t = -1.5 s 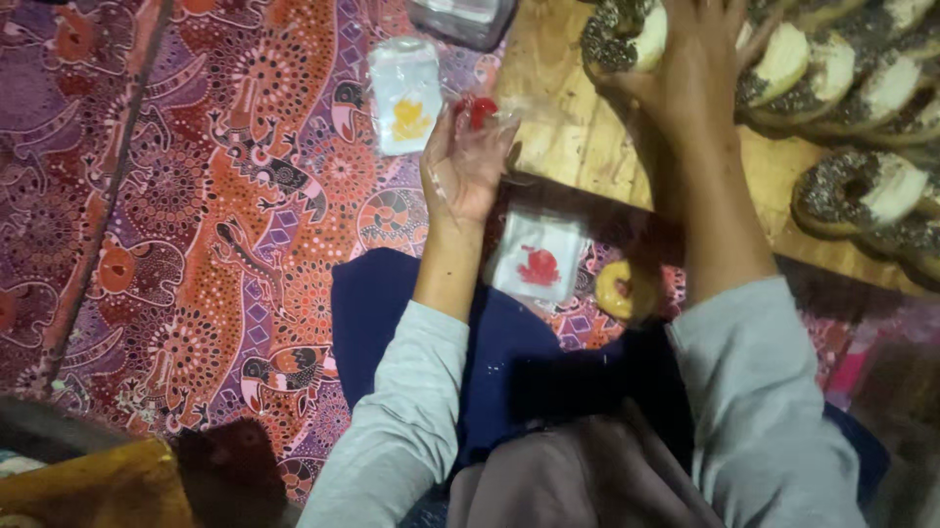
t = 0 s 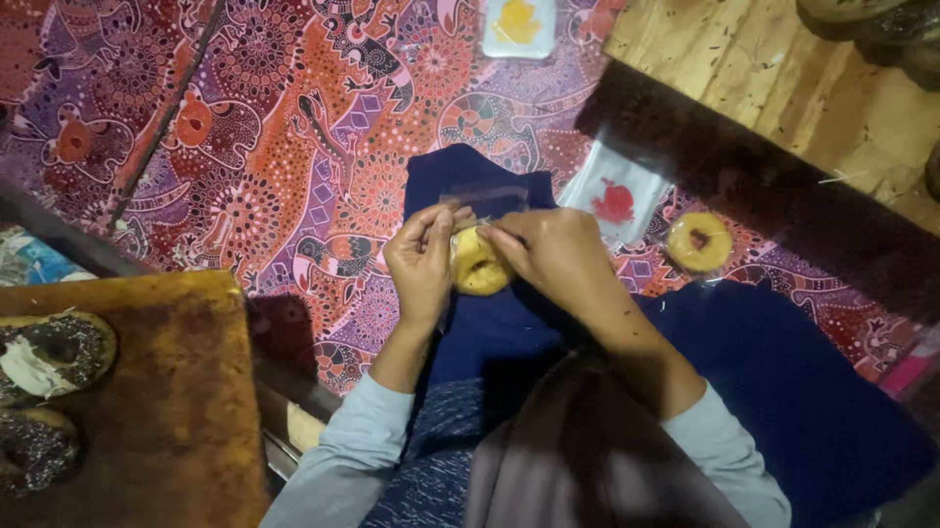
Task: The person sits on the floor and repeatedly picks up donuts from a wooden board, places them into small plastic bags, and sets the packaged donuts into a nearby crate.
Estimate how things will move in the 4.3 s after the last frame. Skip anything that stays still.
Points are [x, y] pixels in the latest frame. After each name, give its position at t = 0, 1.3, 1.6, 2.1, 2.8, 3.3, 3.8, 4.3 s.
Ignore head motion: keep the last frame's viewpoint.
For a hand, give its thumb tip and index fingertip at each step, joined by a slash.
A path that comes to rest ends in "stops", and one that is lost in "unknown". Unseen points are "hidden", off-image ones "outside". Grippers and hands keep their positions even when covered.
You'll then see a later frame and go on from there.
chocolate sprinkle and cream donut: [479, 261] [500, 178] [524, 194] [698, 222] [713, 244] stops
clear plastic bag with red logo: [480, 242] [500, 178] [524, 194] [698, 222] [713, 244] stops
clear plastic bag with red logo: hidden hidden hidden [598, 184] [649, 154] [675, 112] [608, 47] [658, 82]
left hand: [448, 213]/[456, 202] [439, 204]/[444, 215] [483, 216]/[483, 225] [593, 170]/[603, 140] [621, 115]/[624, 76] [665, 107]/[657, 57] [561, 17]/[599, 11] [593, 55]/[619, 32]
right hand: [485, 230]/[496, 222] [551, 179]/[555, 200] [581, 197]/[584, 207] [727, 212]/[750, 207] [678, 164]/[696, 139] [646, 152]/[674, 108] unknown

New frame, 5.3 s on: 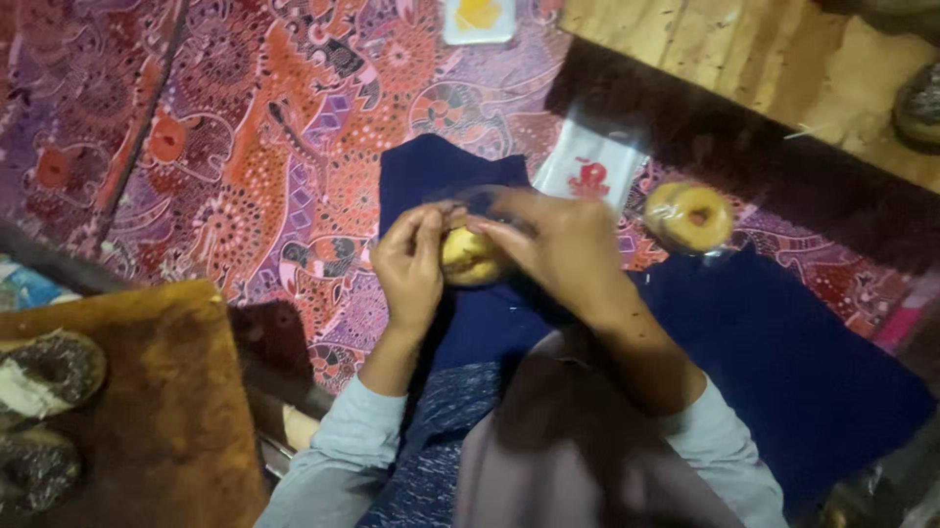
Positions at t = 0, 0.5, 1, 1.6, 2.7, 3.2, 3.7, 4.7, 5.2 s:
bagged yellow donut: [664, 210] [664, 210] [664, 210] [664, 210] [664, 222] [815, 306] hidden hidden hidden
chocolate sprinkle and cream donut: [699, 217] [699, 217] [699, 217] [699, 217] [664, 220] [827, 285] hidden hidden hidden
chocolate sprinkle and cream donut: [470, 254] [480, 267] [480, 251] [483, 228] [661, 217] [838, 264] hidden hidden hidden
clear plastic bag with red logo: [699, 217] [699, 217] [699, 217] [699, 217] [664, 220] [827, 285] hidden hidden hidden
clear plastic bag with red logo: [470, 239] [480, 261] [481, 247] [483, 228] [661, 217] [838, 264] hidden hidden hidden
clear plastic bag with red logo: hidden hidden hidden hidden hidden hidden [571, 177] [722, 125] [654, 41]
left hand: [439, 215]/[450, 208] [454, 226]/[459, 216] [424, 209]/[434, 186] [450, 238]/[440, 261] [673, 196]/[643, 169] [692, 223]/[677, 230] [566, 142]/[562, 133] [684, 162]/[700, 134] [637, 19]/outside
right hand: [485, 236]/[504, 221] [488, 207]/[477, 175] [514, 238]/[499, 214] [532, 207]/[543, 230] [707, 210]/[679, 223] [797, 319]/[824, 280] outside [685, 161]/[713, 107] [804, 32]/outside

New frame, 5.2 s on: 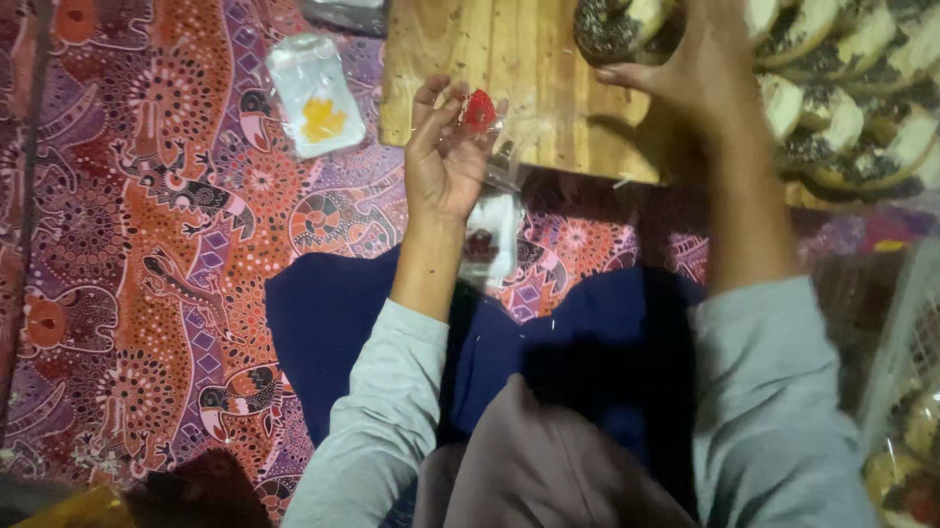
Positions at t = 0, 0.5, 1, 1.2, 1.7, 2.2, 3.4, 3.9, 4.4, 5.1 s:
chocolate sprinkle and cream donut: [624, 26] [556, 159] [506, 152] [506, 157] [392, 346] [365, 380] [386, 353] [384, 337] [436, 289] hidden
clear plastic bag with red logo: [476, 125] [430, 121] [506, 148] [503, 159] [392, 349] [363, 372] [379, 347] [383, 332] [435, 287] hidden
left hand: [452, 111]/[441, 91] [396, 114]/[420, 89] [541, 213]/[514, 164] [530, 245]/[485, 212] [381, 334]/[381, 321] [331, 367]/[356, 355] [370, 376]/[356, 359] [342, 326]/[353, 330] [407, 306]/[407, 310] [500, 224]/[489, 195]
right hand: [608, 82]/[654, 3] [548, 198]/[577, 115] [507, 201]/[550, 128] [516, 199]/[552, 134] [417, 307]/[413, 302] [416, 328]/[409, 318] [436, 359]/[423, 306] [420, 276]/[418, 292] [481, 266]/[483, 257] [514, 217]/[517, 211]

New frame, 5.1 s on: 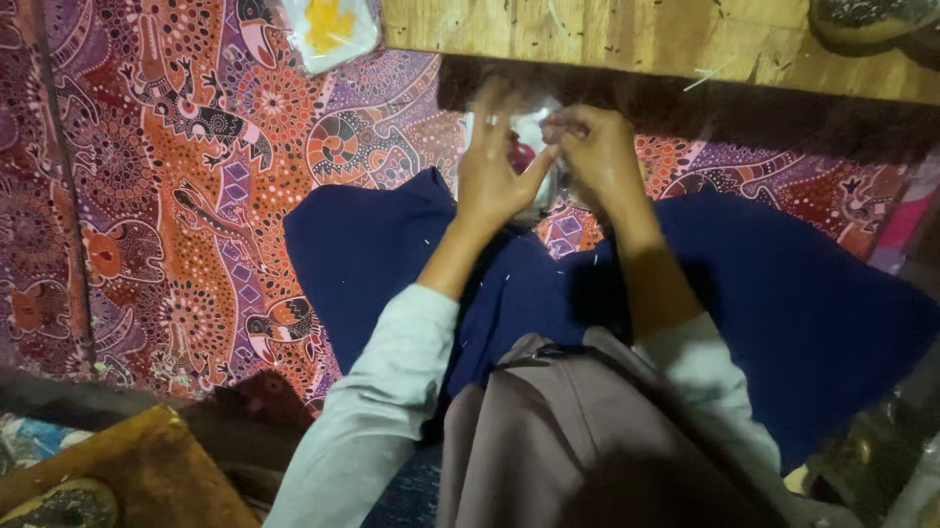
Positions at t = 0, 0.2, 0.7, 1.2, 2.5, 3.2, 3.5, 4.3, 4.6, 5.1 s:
chocolate sprinkle and cream donut: hidden hidden hidden outside [352, 409] [324, 445] [259, 465] [361, 347] [485, 246] [562, 220]
clear plastic bag with red logo: [523, 151] [541, 157] [598, 93] [513, 21] [437, 232] [427, 301] [399, 278] [409, 278] [521, 197] [582, 203]
left hand: [529, 149]/[515, 112] [511, 111]/[492, 59] [557, 102]/[507, 13] outside [415, 293]/[411, 285] [366, 325]/[368, 312] [393, 348]/[385, 336] [357, 314]/[370, 328] [481, 224]/[475, 228] [510, 164]/[511, 148]
right hand: [548, 138]/[552, 129] [565, 127]/[560, 112] [571, 132]/[594, 53] outside [451, 272]/[437, 221] [429, 246]/[417, 224] [443, 319]/[441, 257] [434, 272]/[453, 282] [543, 157]/[534, 155] [581, 136]/[612, 109]

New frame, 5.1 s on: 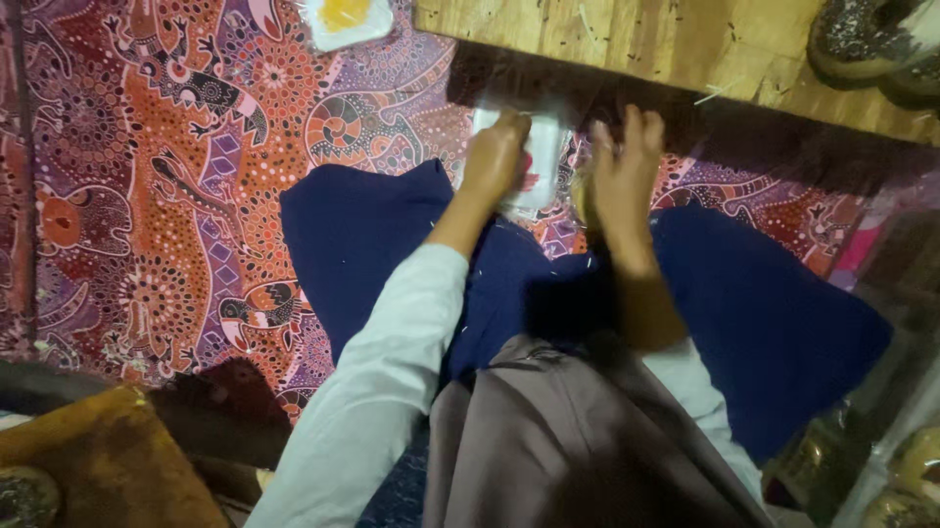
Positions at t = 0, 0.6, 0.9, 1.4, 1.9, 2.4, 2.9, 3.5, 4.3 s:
chocolate sprinkle and cream donut: [590, 195] [623, 212] stops
chocolate sprinkle and cream donut: [869, 37] [869, 37] [869, 37] [869, 37] [869, 37] [869, 37] [922, 31] [705, 132] [649, 130]
clear plastic bag with red logo: [590, 195] [609, 205] [622, 211] stops
clear plastic bag with red logo: [521, 164] [545, 169] [529, 171] [574, 168] [571, 197] [690, 163] [686, 44] [647, 73] [644, 120]
left hand: [523, 148]/[527, 132] [568, 136]/[539, 71] [518, 130]/[507, 118] [531, 132]/[494, 81] [556, 162]/[553, 151] [664, 244]/[686, 239] [666, 9]/outside [574, 35]/[620, 7] [650, 256]/[651, 228]
right hand: [601, 125]/[634, 103] [594, 143]/[590, 128] [654, 139]/[681, 109] [590, 147]/[590, 139] [617, 188]/[614, 173] [696, 199]/[731, 141] [837, 98]/[922, 24] [676, 178]/[771, 98] [636, 162]/[679, 102]

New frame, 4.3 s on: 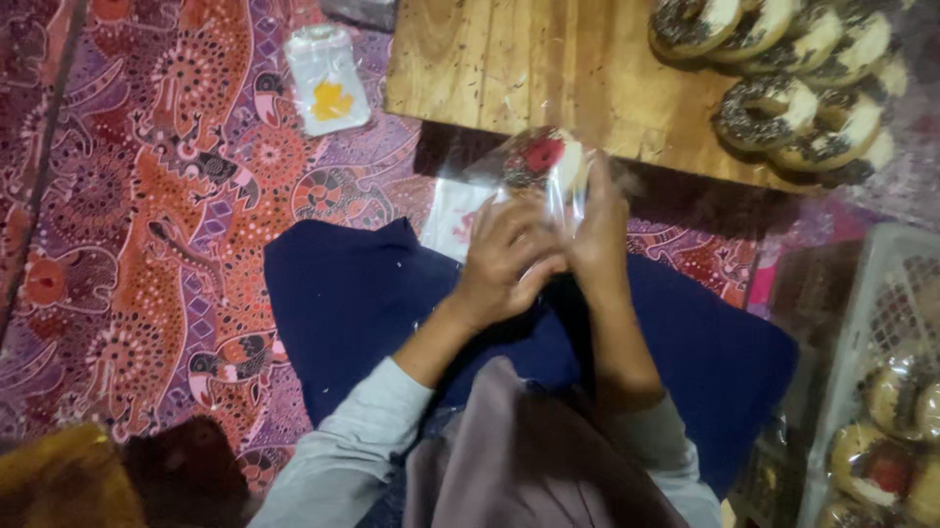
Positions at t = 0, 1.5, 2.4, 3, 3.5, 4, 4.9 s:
chocolate sprinkle and cream donut: hidden hidden hidden hidden [558, 246] [533, 222] outside
chocolate sprinkle and cream donut: [549, 243] [549, 243] [549, 243] [549, 243] [561, 240] [539, 223] outside
chocolate sprinkle and cream donut: [545, 166] [392, 293] [385, 314] [423, 275] [560, 236] [523, 229] outside
clear plastic bag with red logo: hidden hidden hidden hidden [558, 246] [533, 222] outside
clear plastic bag with red logo: [548, 243] [548, 243] [548, 243] [548, 243] [561, 240] [539, 223] outside
clear plastic bag with red logo: [543, 161] [390, 288] [382, 312] [420, 275] [560, 236] [523, 229] outside
clear plastic bag with red logo: hidden hidden [475, 217] [475, 217] [475, 217] [475, 217] [504, 214]
left hand: [560, 262]/[555, 236] [356, 294]/[360, 280] [328, 301]/[336, 304] [400, 296]/[398, 309] [549, 232]/[526, 222] [518, 221]/[523, 217] [506, 190]/[498, 181]
right hand: [545, 195]/[570, 152] [407, 237]/[395, 205] [401, 259]/[393, 270] [449, 255]/[456, 242] [574, 221]/[590, 219] [542, 231]/[562, 208] outside

